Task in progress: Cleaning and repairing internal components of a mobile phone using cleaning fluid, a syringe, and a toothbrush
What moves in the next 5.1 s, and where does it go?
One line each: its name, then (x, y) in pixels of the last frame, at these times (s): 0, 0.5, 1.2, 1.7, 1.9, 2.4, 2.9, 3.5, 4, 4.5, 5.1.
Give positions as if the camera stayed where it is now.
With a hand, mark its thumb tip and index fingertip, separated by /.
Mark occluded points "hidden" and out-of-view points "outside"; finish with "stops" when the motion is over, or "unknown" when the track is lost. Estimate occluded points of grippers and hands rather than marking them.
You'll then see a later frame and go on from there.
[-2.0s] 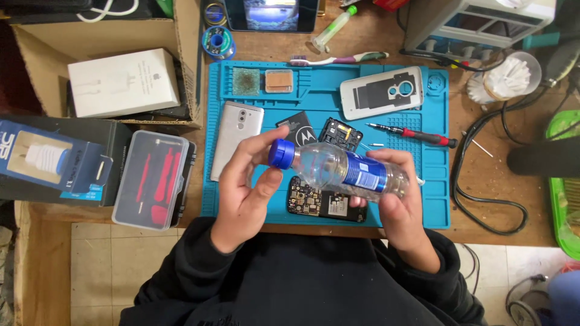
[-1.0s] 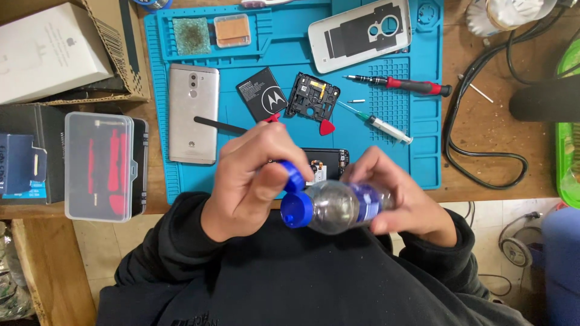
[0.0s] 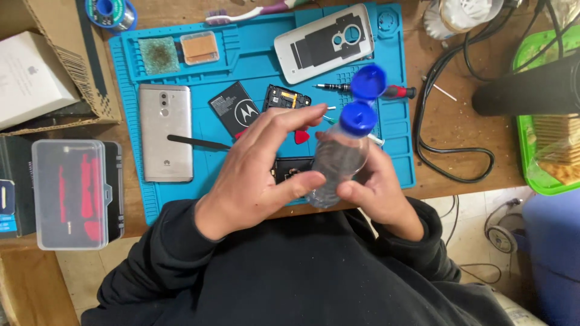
small clear bottle with blue flip cap: (343, 152) (316, 159) (299, 170) (281, 164) (284, 163) (289, 177) (288, 182) (296, 186) (275, 194) (303, 188) (327, 188)
left hand: (325, 176)/(322, 109) (317, 190)/(317, 132) (303, 201)/(303, 141) (289, 188)/(273, 140) (292, 189)/(276, 140) (296, 210)/(290, 145) (295, 216)/(289, 151) (283, 194)/(275, 140) (271, 201)/(277, 176) (286, 201)/(292, 172) (299, 198)/(310, 173)
right hand: (341, 187)/(327, 137) (358, 185)/(348, 142) (328, 185)/(355, 98) (315, 176)/(350, 132) (317, 170)/(342, 144) (332, 178)/(353, 163) (358, 197)/(348, 152) (342, 237)/(324, 174) (336, 215)/(307, 172) (369, 220)/(337, 170) (370, 218)/(338, 186)

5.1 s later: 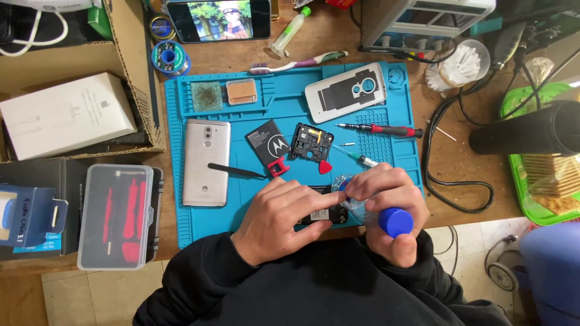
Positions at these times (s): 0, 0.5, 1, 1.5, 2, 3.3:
small clear bottle with blue flip cap: (370, 206) (388, 201) (401, 191) (407, 192) (405, 177) (405, 180)
left hand: (331, 221)/(341, 197) (337, 216)/(347, 203) (336, 212)/(343, 204) (332, 217)/(332, 210) (331, 219)/(330, 211) (317, 214)/(321, 202)
right hand: (406, 232)/(371, 208) (439, 230)/(387, 209) (454, 213)/(404, 190) (453, 215)/(410, 189) (439, 188)/(410, 162) (408, 80)/(441, 3)

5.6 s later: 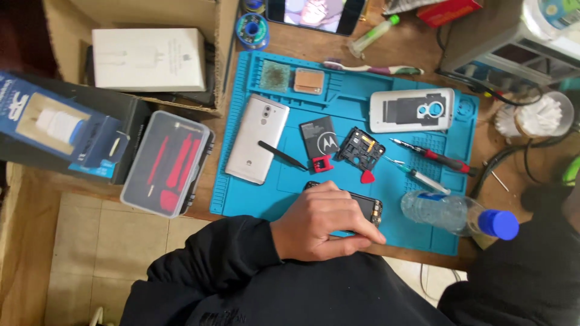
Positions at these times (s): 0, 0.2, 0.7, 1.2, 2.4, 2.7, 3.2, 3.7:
small clear bottle with blue flip cap: (453, 214) (453, 214) (453, 214) (453, 214) (456, 211) (458, 214) (464, 208) (447, 37)
left hand: (375, 243)/(384, 242) (373, 244)/(383, 243) (372, 245)/(382, 243) (362, 246)/(376, 250) (374, 244)/(378, 244) (374, 244)/(378, 245) (377, 249)/(378, 247) (371, 244)/(374, 243)

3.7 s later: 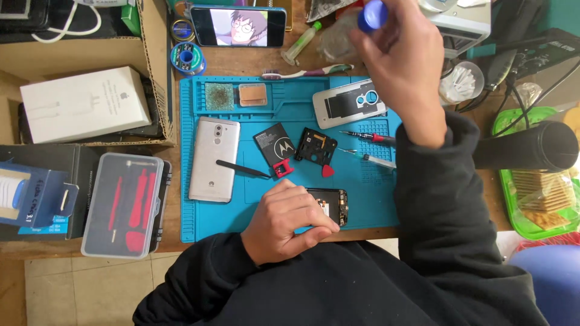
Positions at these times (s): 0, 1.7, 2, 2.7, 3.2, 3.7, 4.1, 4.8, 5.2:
small clear bottle with blue flip cap: (349, 34) (366, 12) (366, 12) (366, 12) (366, 12) (366, 12) hidden hidden hidden
large clear alcohol bottle with green-white label: (437, 5) outside (358, 126) (309, 197) (293, 214) (267, 202) (264, 207) (269, 222) (273, 220)
white screw cap: hidden hidden (403, 87) (370, 185) (344, 212) (317, 191) (315, 198) (323, 218) (325, 215)
left hand: (330, 230)/(336, 229) (334, 235)/(336, 232) (326, 214)/(305, 168) (315, 220)/(303, 165) (298, 241)/(292, 180) (273, 224)/(261, 173) (272, 240)/(262, 179) (270, 244)/(269, 195) (272, 244)/(269, 194)
right hand: (357, 35)/(374, 15) outside (343, 164)/(376, 78) (336, 176)/(381, 188) (335, 238)/(328, 205) (314, 215)/(319, 184) (305, 216)/(311, 195) (316, 234)/(317, 228) (316, 232)/(319, 216)

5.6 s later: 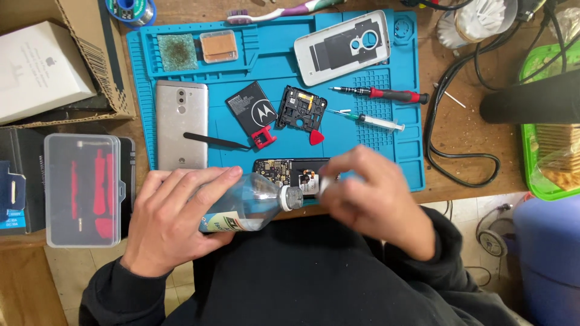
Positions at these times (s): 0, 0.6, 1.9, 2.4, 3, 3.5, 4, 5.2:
large clear alcohol bottle with green-white label: (239, 203) (243, 201) (243, 198) (241, 198) (255, 199) (262, 202) (263, 206) (217, 200)
white screw cap: (328, 188) (385, 146) stops
syringe with needle and green hub: (381, 122) (381, 122) (333, 183) (309, 192) (308, 191) (311, 187) (308, 193) (306, 200)
left hand: (247, 225)/(236, 169) (257, 230)/(241, 169) (255, 226)/(240, 167) (255, 226)/(240, 167) (275, 226)/(274, 165) (285, 219)/(303, 164) (288, 210)/(309, 175) (313, 208)/(301, 184)
right hand: (321, 192)/(333, 194) (385, 135)/(400, 117) (343, 187)/(355, 168) (313, 198)/(325, 182) (310, 197)/(315, 182) (323, 194)/(325, 176) (316, 195)/(317, 183) (316, 205)/(317, 191)

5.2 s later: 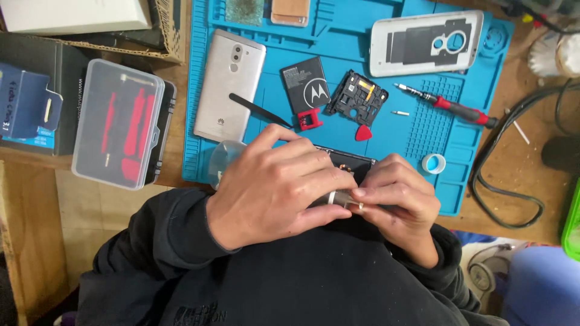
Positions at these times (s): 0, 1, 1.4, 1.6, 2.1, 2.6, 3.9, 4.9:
left hand: (350, 210)/(346, 183) (348, 204)/(345, 186) (346, 200)/(347, 185) (345, 199)/(347, 186) (346, 203)/(348, 187) (345, 204)/(347, 188) (348, 205)/(353, 190) (348, 209)/(355, 191)

